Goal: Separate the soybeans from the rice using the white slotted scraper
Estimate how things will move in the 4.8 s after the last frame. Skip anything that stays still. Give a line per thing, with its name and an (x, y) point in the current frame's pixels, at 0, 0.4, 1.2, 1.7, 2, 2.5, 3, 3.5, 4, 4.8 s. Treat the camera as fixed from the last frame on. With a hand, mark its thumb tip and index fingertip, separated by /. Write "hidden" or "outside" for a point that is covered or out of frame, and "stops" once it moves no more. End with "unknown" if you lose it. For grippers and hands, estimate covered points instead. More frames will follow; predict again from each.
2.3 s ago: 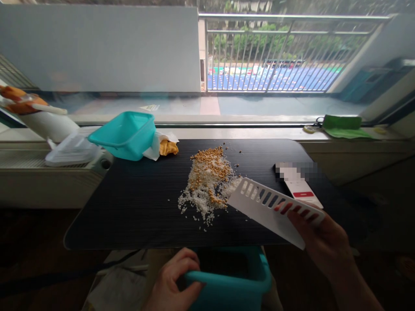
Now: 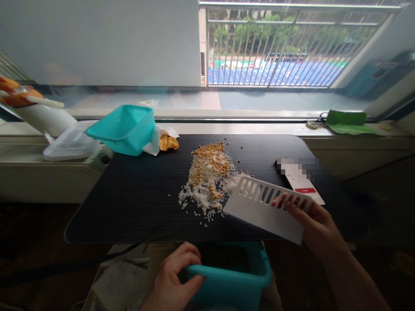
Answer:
white slotted scraper: (267, 207) (268, 210) (235, 227) (263, 202) (261, 202) (261, 205) (259, 217) (264, 210) (271, 212) (264, 210)
teal plastic tub: (228, 271) (228, 272) (212, 270) (219, 270) stops
left hand: (196, 273)/(203, 278) (197, 273)/(202, 278) (184, 269)/(186, 276) (189, 273)/(194, 278) stops
right hand: (286, 200)/(282, 199) (285, 200)/(281, 200) (250, 216)/(245, 216) (278, 194)/(276, 193) (277, 194)/(274, 193) (278, 197)/(273, 196) (278, 207)/(272, 207) (278, 206)/(279, 204) (285, 211)/(286, 207) (280, 203)/(278, 201)

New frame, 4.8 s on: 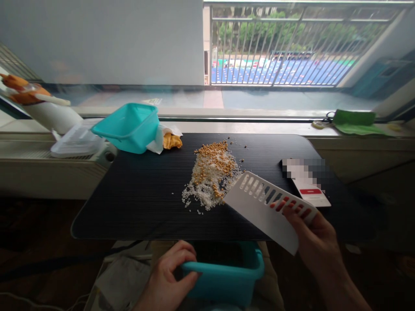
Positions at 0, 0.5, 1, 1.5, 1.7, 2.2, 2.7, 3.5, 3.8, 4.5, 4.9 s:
white slotted scraper: (268, 210) (269, 210) (265, 214) (260, 208) (257, 215) (260, 214) (261, 201) (264, 223) (268, 200) (257, 200) (257, 204)
right hand: (284, 204)/(282, 201) (283, 202)/(279, 200) (279, 208)/(276, 206) (276, 205)/(273, 202) (271, 207)/(268, 205) (278, 208)/(274, 204) (276, 194)/(274, 191) (283, 214)/(278, 212) (284, 193)/(282, 191) (272, 189)/(269, 187) (271, 194)/(269, 192)

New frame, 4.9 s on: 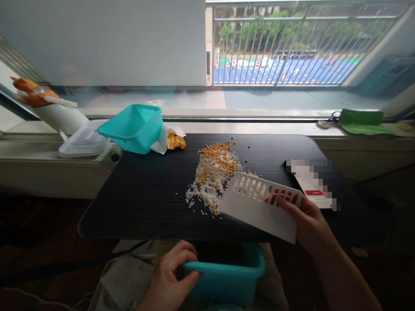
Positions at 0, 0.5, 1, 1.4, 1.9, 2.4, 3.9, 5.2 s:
white slotted scraper: (261, 205) (258, 206) (255, 211) (241, 215) (253, 232) (269, 210) (255, 205) (246, 228)
right hand: (276, 195)/(273, 193) (275, 197)/(272, 193) (271, 200)/(269, 198) (256, 207)/(251, 205) (272, 224)/(268, 221) (285, 206)/(283, 203) (271, 194)/(269, 192) (259, 225)/(257, 220)

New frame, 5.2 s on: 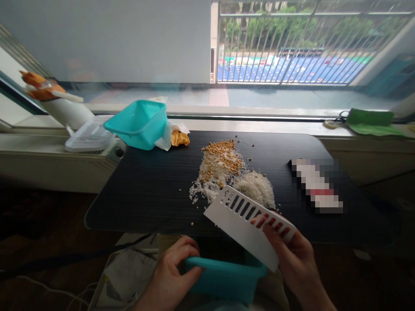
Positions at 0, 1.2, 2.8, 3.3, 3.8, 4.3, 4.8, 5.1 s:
white slotted scraper: (249, 225) (258, 225) (262, 182) (258, 188) (274, 197) (269, 197) (267, 195) (264, 199)
teal plastic tub: (225, 269) (207, 265) hidden hidden hidden (230, 264) (228, 264) (223, 263)
left hand: (197, 265)/(200, 270) (180, 261)/(182, 268) unknown
right hand: (263, 222)/(260, 218) (278, 223)/(278, 218) (277, 177)/(271, 176) (272, 179)/(267, 178) (292, 188)/(285, 188) (286, 191)/(280, 190) (283, 188)/(279, 188) (279, 190)/(276, 189)

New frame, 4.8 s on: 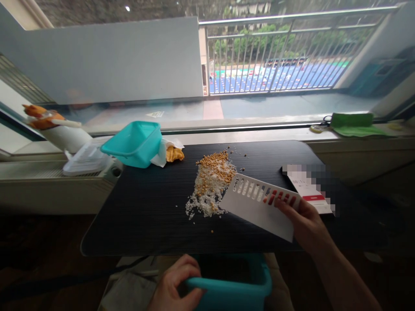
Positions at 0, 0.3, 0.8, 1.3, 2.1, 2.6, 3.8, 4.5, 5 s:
white slotted scraper: (261, 206) (258, 210) (235, 212) (221, 225) (271, 211) (246, 199) (259, 214) (257, 213) (253, 259)
teal plastic tub: (229, 282) (223, 281) (215, 283) (206, 282) (224, 283) stops
left hand: (197, 286)/(203, 291) (192, 286)/(197, 291) (187, 284)/(190, 288) (180, 279)/(180, 287) (191, 286)/(197, 292) (191, 286)/(198, 291) (194, 284)/(198, 291) (193, 284)/(199, 291) (198, 281)/(198, 292)
right hand: (274, 198)/(272, 197) (271, 200)/(268, 199) (248, 206)/(244, 205) (235, 219)/(229, 218) (283, 207)/(280, 204) (259, 193)/(256, 191) (274, 209)/(269, 205) (271, 206)/(267, 204) (271, 265)/(258, 263)

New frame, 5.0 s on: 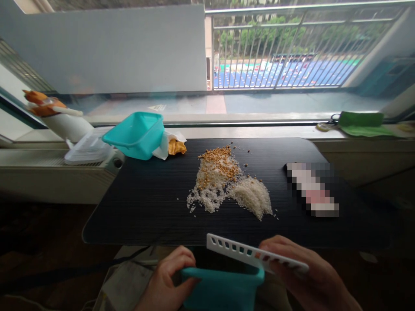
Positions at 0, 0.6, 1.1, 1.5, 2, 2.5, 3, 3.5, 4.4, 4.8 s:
white slotted scraper: (254, 254) (253, 216) (295, 196) (296, 187) (272, 181) (260, 187) (268, 195) (281, 207) (261, 217) (252, 224)
teal plastic tub: (222, 277) (222, 275) (234, 277) (239, 276) (237, 276) (236, 277) (235, 277) (235, 278) (230, 277) (223, 277)
left hand: (197, 273)/(197, 282) (195, 273)/(197, 281) (203, 279)/(208, 286) (206, 280)/(212, 286) (205, 280)/(210, 286) (205, 278)/(210, 284) (205, 277)/(211, 284) (204, 277)/(210, 284) (199, 279)/(205, 286) (195, 276)/(197, 283)
right hand: (272, 260)/(259, 257) (264, 224)/(258, 213) (307, 202)/(303, 193) (306, 184)/(303, 182) (280, 175)/(277, 173) (267, 184)/(263, 179) (278, 194)/(274, 188) (293, 204)/(288, 198) (276, 215)/(270, 208) (269, 223)/(262, 219)

